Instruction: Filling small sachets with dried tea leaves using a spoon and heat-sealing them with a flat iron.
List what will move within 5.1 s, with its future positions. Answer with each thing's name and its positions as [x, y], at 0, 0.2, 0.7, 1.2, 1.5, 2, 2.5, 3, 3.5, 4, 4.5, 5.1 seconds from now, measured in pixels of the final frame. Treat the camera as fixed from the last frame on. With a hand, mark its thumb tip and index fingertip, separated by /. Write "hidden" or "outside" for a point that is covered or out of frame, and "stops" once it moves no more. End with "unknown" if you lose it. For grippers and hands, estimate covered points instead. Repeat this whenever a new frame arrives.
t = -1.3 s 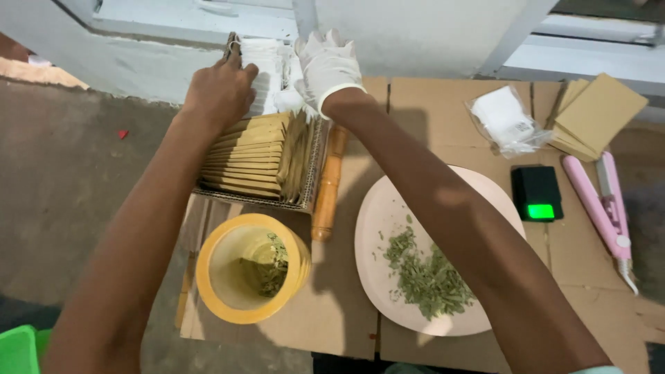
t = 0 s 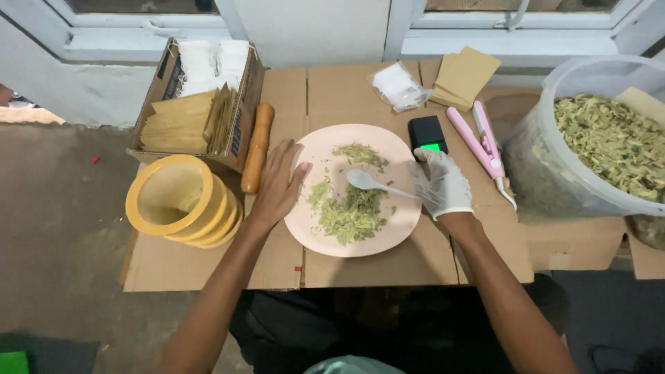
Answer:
left hand: [307, 163]/[301, 145] [305, 166]/[304, 151] [309, 160]/[306, 147] [323, 181]/[317, 163] [320, 179]/[315, 163] [318, 179]/[315, 162] [319, 178]/[315, 161] [321, 180]/[316, 164] [321, 178]/[317, 163] [324, 182]/[322, 165] stops
right hand: [411, 163]/[416, 150] [407, 165]/[411, 158] [390, 149]/[393, 138] [389, 170]/[394, 147] [393, 170]/[401, 151] [393, 172]/[398, 151] [395, 168]/[401, 152] [385, 169]/[398, 150] [388, 172]/[396, 151] [391, 176]/[393, 155] [392, 176]/[395, 158] [391, 176]/[393, 161]

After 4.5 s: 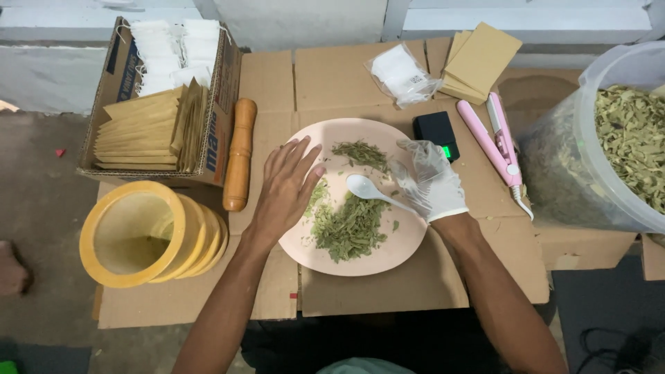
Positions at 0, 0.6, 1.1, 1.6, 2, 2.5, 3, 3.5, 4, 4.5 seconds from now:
left hand: [322, 171]/[321, 150] [323, 171]/[322, 150] [323, 171]/[322, 151] [323, 172]/[322, 151] [324, 172]/[322, 150] [325, 172]/[322, 150] [309, 164]/[307, 147] [313, 148]/[314, 133] [359, 132]/[358, 137] [405, 98]/[396, 89]
right hand: [399, 165]/[404, 144] [398, 165]/[401, 147] [394, 163]/[398, 148] [394, 164]/[397, 152] [392, 164]/[395, 154] [392, 165]/[397, 157] [378, 171]/[384, 163] [339, 165]/[345, 154] [398, 151]/[399, 143] [414, 110]/[414, 94]

